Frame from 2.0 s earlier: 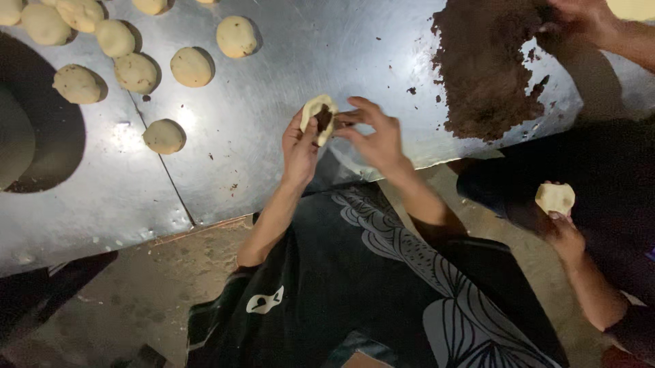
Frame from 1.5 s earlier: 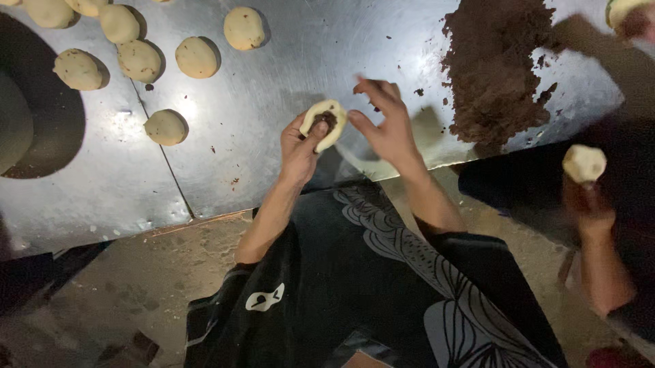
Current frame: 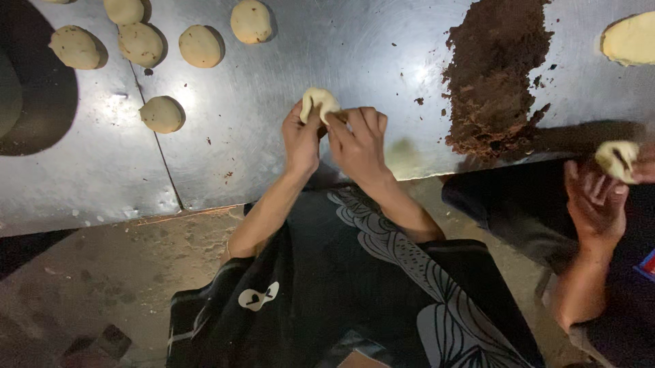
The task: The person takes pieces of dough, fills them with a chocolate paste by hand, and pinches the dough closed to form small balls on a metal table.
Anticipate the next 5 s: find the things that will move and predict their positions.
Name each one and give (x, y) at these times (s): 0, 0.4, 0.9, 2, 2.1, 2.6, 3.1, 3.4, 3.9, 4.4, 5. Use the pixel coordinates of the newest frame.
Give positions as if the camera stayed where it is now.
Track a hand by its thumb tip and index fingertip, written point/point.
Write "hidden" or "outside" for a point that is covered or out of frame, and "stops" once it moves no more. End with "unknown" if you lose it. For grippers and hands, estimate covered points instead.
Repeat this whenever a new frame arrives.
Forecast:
pale dough piece: (319, 104) (321, 111) (335, 120) (318, 123) (320, 128) (314, 132) (323, 144) (314, 138) (323, 146) (315, 128) (325, 125)
left hand: (317, 105)/(320, 96) (317, 109)/(325, 104) (346, 135)/(343, 108) (325, 124)/(324, 99) (334, 130)/(328, 104) (323, 132)/(325, 107) (335, 141)/(310, 98) (299, 143)/(317, 116) (325, 140)/(334, 125) (324, 129)/(322, 108) (331, 134)/(326, 108)
right hand: (331, 127)/(328, 113) (345, 130)/(339, 125) (341, 123)/(347, 96) (339, 151)/(330, 136) (344, 154)/(337, 140) (336, 149)/(326, 134) (323, 145)/(313, 133) (334, 152)/(325, 140) (338, 175)/(337, 161) (325, 137)/(339, 112) (341, 141)/(348, 103)

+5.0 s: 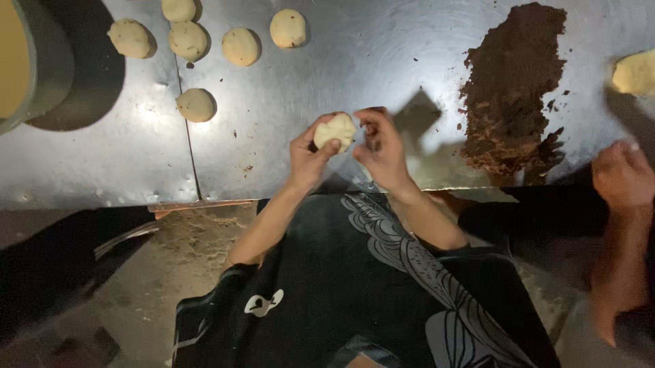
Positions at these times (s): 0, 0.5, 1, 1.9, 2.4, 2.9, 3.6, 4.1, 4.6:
pale dough piece: (335, 133) (334, 142) (333, 148) (359, 115) (390, 106) outside (278, 57) stops
left hand: (339, 142)/(336, 118) (339, 139)/(339, 115) (345, 150)/(349, 127) (292, 142)/(259, 120) (276, 160)/(248, 145) (268, 181)/(259, 169) (303, 97)/(346, 101) (363, 83)/(363, 76) (327, 88)/(328, 80)
right hand: (348, 149)/(359, 114) (351, 155)/(341, 141) (344, 149)/(336, 142) (342, 105)/(371, 72) (388, 115)/(411, 98) (352, 28)/outside (326, 152)/(336, 109) outside outside

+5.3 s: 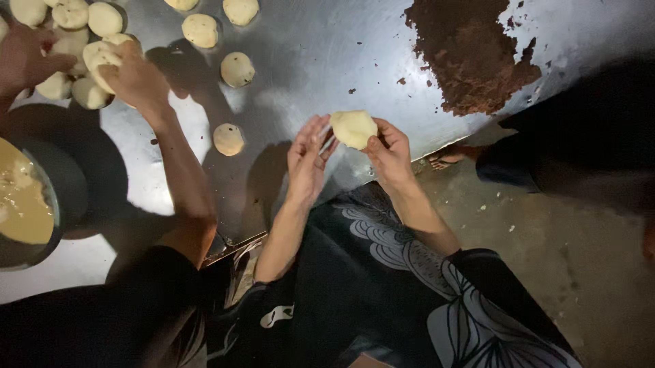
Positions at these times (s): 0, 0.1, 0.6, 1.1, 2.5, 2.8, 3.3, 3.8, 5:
pale dough piece: (353, 128) (342, 135) (345, 145) (345, 145) (350, 154) (341, 140) (318, 138) (314, 152) (317, 137)
small lump of chocolate paste: hidden hidden hidden hidden hidden hidden (346, 138) (318, 152) hidden
left hand: (319, 137)/(316, 116) (335, 147)/(329, 123) (345, 156)/(336, 133) (344, 154)/(340, 138) (355, 163)/(354, 144) (323, 143)/(340, 135) (305, 146)/(318, 133) (317, 155)/(318, 140) (310, 141)/(319, 126)
right hand: (366, 137)/(362, 120) (355, 144)/(350, 129) (350, 141)/(354, 124) (353, 121)/(353, 121) outside outside (357, 132)/(338, 113) (338, 153)/(330, 120) (327, 152)/(318, 142)

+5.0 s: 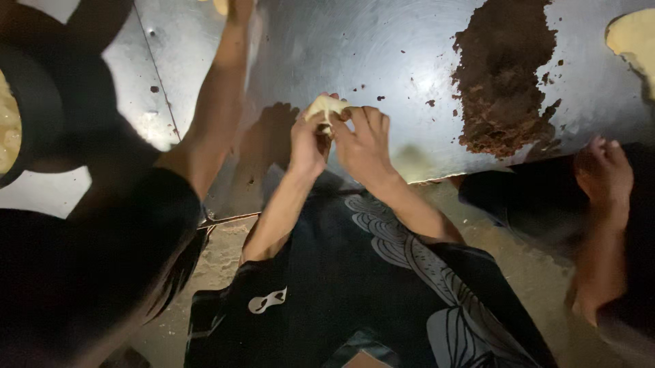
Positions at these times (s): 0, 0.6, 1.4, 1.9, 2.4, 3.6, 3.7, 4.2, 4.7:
pale dough piece: (326, 111) (333, 128) (332, 130) (347, 117) (345, 127) (335, 131) (344, 114) (329, 115) (315, 108)
small lump of chocolate paste: hidden hidden hidden (344, 123) (339, 122) (333, 126) (339, 102) (327, 105) hidden
left hand: (317, 114)/(328, 102) (341, 121)/(347, 109) (336, 129)/(337, 110) (358, 140)/(348, 111) (351, 130)/(351, 118) (316, 131)/(335, 108) (312, 125)/(327, 96) (338, 116)/(339, 97) (317, 119)/(324, 90)
right hand: (335, 130)/(330, 116) (346, 147)/(349, 141) (343, 144)/(337, 128) (359, 139)/(356, 123) (355, 117)/(353, 102) (348, 146)/(338, 125) (356, 126)/(353, 109) (359, 133)/(344, 111) (340, 126)/(326, 114)

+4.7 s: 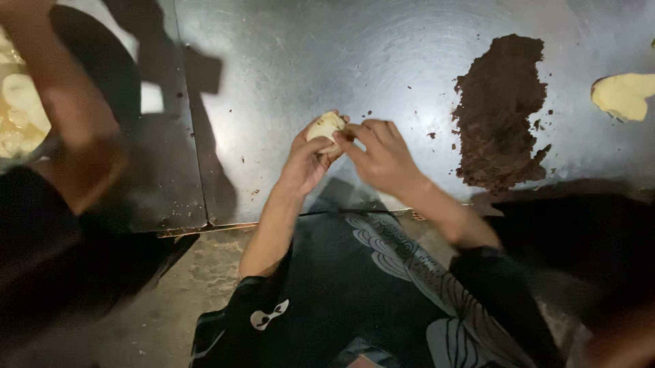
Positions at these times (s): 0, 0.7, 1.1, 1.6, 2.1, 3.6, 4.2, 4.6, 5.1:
pale dough piece: (325, 131) (318, 134) (332, 145) (343, 146) (353, 146) (255, 103) stops
pale dough piece: hidden hidden hidden hidden hidden (329, 97) (349, 170) (376, 169) (362, 166)
left hand: (326, 141)/(334, 117) (311, 131)/(322, 114) (286, 127)/(320, 122) (262, 184)/(243, 172) (331, 182)/(331, 174) (317, 98)/(327, 88) (339, 152)/(341, 157) (368, 154)/(372, 153) (370, 177)/(366, 160)
right hand: (348, 149)/(336, 137) (335, 161)/(324, 147) (331, 156)/(331, 135) (318, 136)/(346, 94) (355, 147)/(380, 125) (348, 106)/(347, 95) (368, 148)/(362, 155) (399, 176)/(411, 160) unknown

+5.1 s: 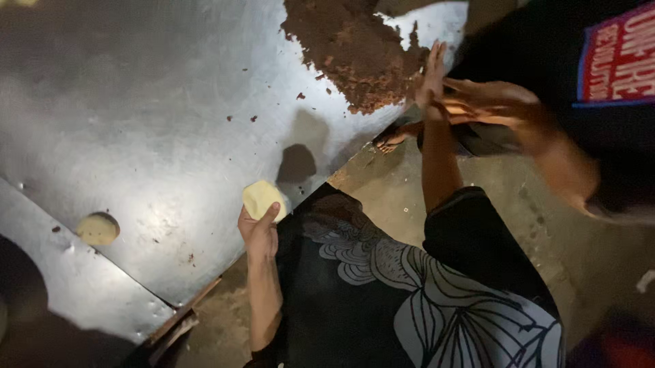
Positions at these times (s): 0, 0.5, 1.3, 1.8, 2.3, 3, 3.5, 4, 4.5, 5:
pale dough piece: (263, 200) (258, 196) (254, 208) (228, 213) (250, 210) (239, 209) (249, 211) (235, 212) (252, 218) (247, 224)
small lump of chocolate paste: hidden hidden (256, 208) (253, 214) (251, 220) hidden hidden (229, 214) (242, 214) (238, 221)
left hand: (277, 204)/(265, 189) (243, 201)/(252, 187) (253, 210)/(252, 196) (229, 213)/(226, 197) (250, 210)/(247, 191) (241, 206)/(246, 191) (255, 203)/(256, 187) (241, 230)/(219, 197) (253, 216)/(260, 200) (249, 219)/(247, 203)

